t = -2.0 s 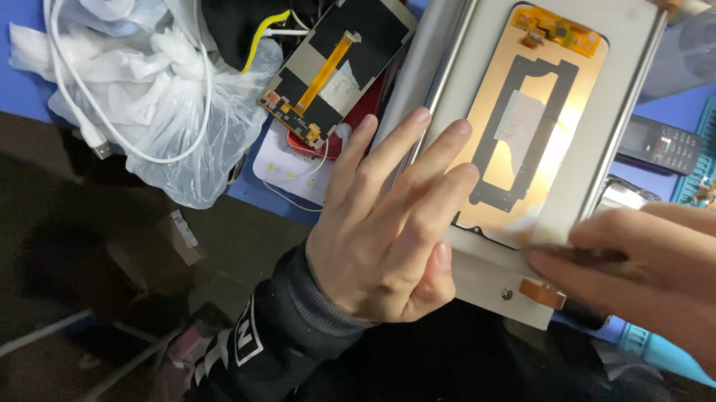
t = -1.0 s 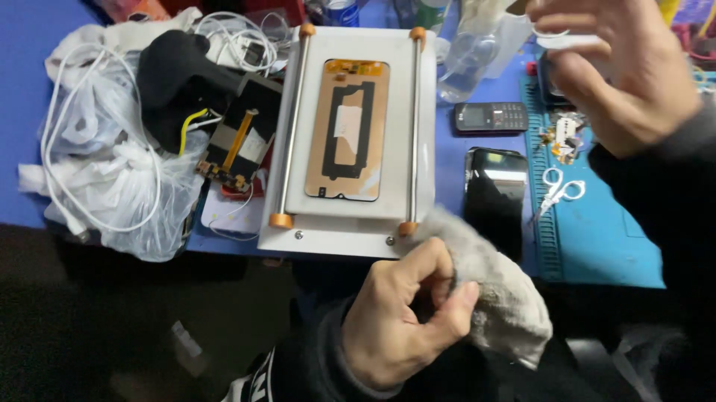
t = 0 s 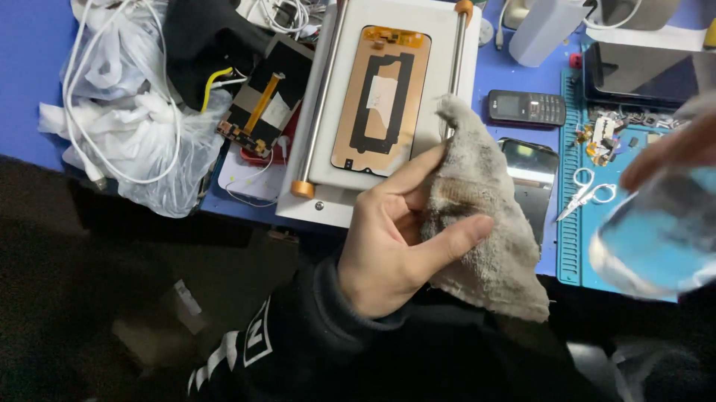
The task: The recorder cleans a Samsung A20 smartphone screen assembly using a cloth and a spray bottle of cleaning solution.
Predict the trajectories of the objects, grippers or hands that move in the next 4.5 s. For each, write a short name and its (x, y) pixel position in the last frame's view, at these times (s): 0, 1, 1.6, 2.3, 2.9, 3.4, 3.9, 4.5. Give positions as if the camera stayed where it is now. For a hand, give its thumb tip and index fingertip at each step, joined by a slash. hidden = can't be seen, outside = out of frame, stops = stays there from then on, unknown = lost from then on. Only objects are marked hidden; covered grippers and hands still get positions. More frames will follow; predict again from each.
grey-white cleaning cloth: (483, 218) (487, 256) (459, 235) (440, 238) (510, 256) (504, 59) (437, 41) (456, 48)
clear spray bottle: (545, 57) (623, 99) (510, 31) (503, 33) stops
left hand: (482, 227)/(477, 155) (497, 256)/(499, 197) (456, 214)/(470, 204) (449, 202)/(436, 174) (480, 244)/(474, 219) (338, 119)/(324, 94) (337, 128)/(334, 95) (340, 134)/(340, 99)

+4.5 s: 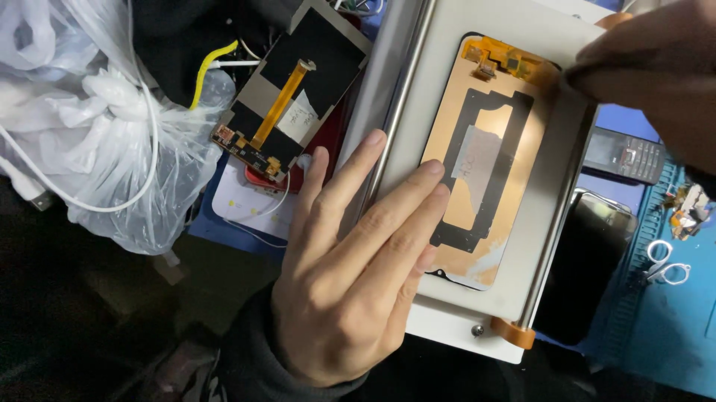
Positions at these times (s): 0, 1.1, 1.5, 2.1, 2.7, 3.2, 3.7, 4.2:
grey-white cleaning cloth: (582, 74) (564, 102) (550, 149) (551, 178) (501, 290) (458, 290) (446, 312) (460, 315)
left hand: (423, 247)/(437, 195) (427, 250)/(442, 197) (430, 248)/(441, 198) (428, 260)/(448, 209) (424, 257)/(443, 208) (423, 253)/(439, 205) (436, 268)/(455, 223) (435, 266)/(459, 228)
right hand: (581, 89)/(569, 80) (577, 104)/(576, 83) (577, 176)/(554, 157) (573, 253)/(539, 236) (537, 340)/(504, 304) (537, 371)/(472, 295) (503, 377)/(480, 320) (511, 382)/(494, 327)

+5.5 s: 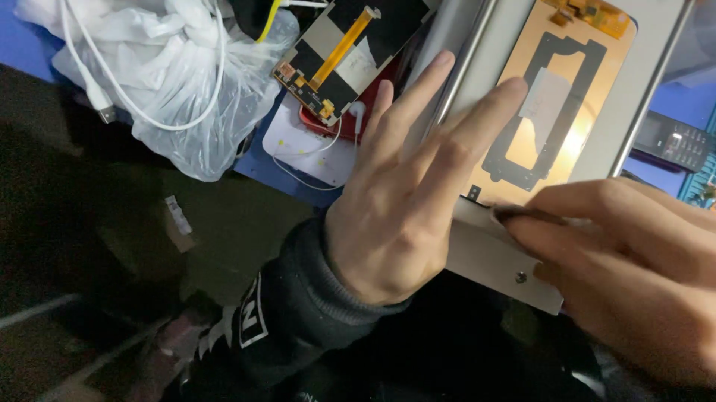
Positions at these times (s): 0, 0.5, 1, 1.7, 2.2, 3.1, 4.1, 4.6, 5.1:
grey-white cleaning cloth: (515, 214) (500, 199) (502, 195) (508, 231) (509, 234) (577, 268) (548, 208) (574, 264) (597, 194)
left hand: (443, 166)/(487, 96) (431, 166)/(463, 107) (438, 162)/(472, 92) (456, 166)/(480, 102) (458, 165)/(493, 101) (448, 178)/(496, 133) (458, 176)/(491, 135) (478, 183)/(508, 124) (470, 185)/(512, 118)
right hand: (542, 248)/(516, 212) (544, 235)/(495, 194) (538, 230)/(495, 193) (546, 284)/(513, 237) (576, 308)/(522, 238) (583, 289)/(575, 269) (569, 243)/(548, 214) (600, 290)/(583, 270) (617, 228)/(591, 198)

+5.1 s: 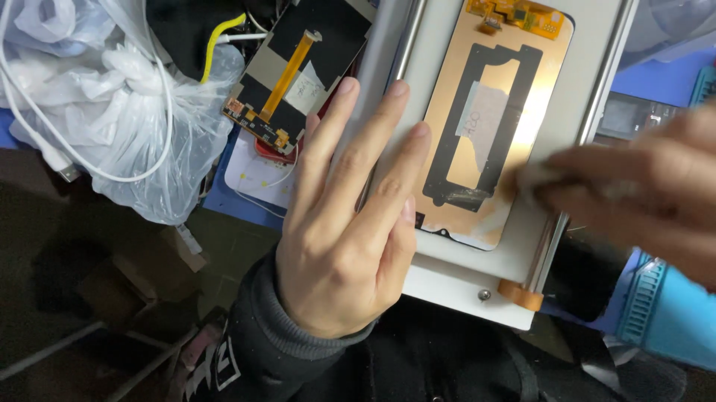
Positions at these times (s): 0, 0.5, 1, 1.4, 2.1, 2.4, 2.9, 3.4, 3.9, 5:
grey-white cleaning cloth: (548, 182) (574, 100) (592, 37) (623, 7) (550, 6) (541, 6) outside outside (518, 2) outside
left hand: (395, 199)/(422, 129) (426, 212)/(391, 111) (423, 208)/(386, 110) (426, 211)/(393, 109) (424, 207)/(390, 103) (425, 210)/(392, 106) (422, 207)/(406, 112) (429, 218)/(404, 126) (438, 217)/(415, 120) (432, 208)/(419, 110)
right hand: (574, 214)/(541, 188) (574, 125)/(571, 100) (577, 67)/(565, 73) (612, 57)/(595, 29) (545, 52)/(544, 28) (538, 34)/(536, 19) (528, 15)/outside (525, 28)/(537, 13) (538, 34)/(538, 14) (573, 12)/(541, 11)

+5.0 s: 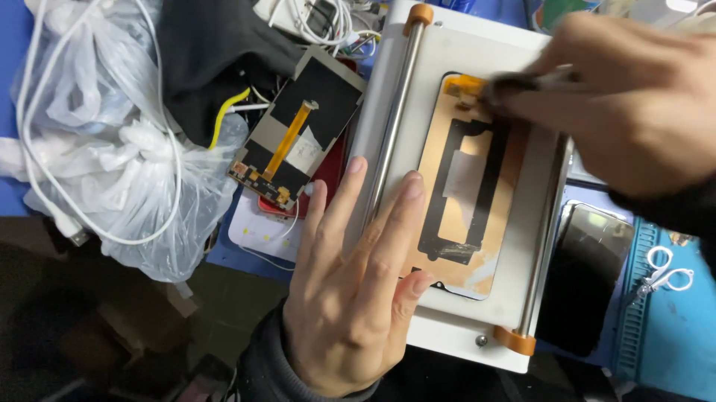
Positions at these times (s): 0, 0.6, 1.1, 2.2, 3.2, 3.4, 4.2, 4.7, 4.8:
grey-white cleaning cloth: (517, 87) (554, 85) (572, 78) (569, 74) (547, 48) (498, 32) (492, 37) (469, 57) (468, 55)
left hand: (428, 268)/(412, 189) (431, 269)/(419, 192) (451, 286)/(432, 213) (440, 280)/(431, 215) stops
right hand: (528, 96)/(503, 95) (555, 94)/(533, 90) (556, 96)/(556, 83) (547, 89)/(551, 83) (531, 69)/(529, 56) (499, 57)/(494, 53) (483, 54)/(479, 40) (465, 64)/(457, 54) (460, 68)/(455, 60)

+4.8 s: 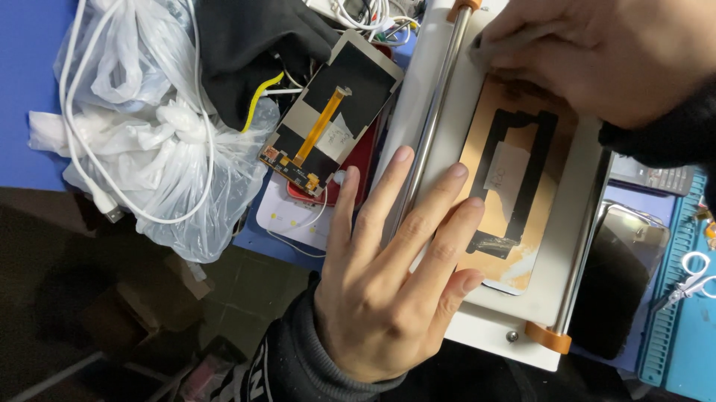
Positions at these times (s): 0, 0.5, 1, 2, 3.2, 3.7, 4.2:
grey-white cleaning cloth: (509, 45) (504, 46) (502, 52) (532, 29) (507, 48) (515, 41) (549, 40)
right hand: (500, 58)/(494, 50) (500, 52)/(490, 52) (507, 48)/(494, 44) (526, 38)/(521, 27) (498, 57)/(487, 58) (503, 62)/(505, 43) (532, 64)/(540, 44)

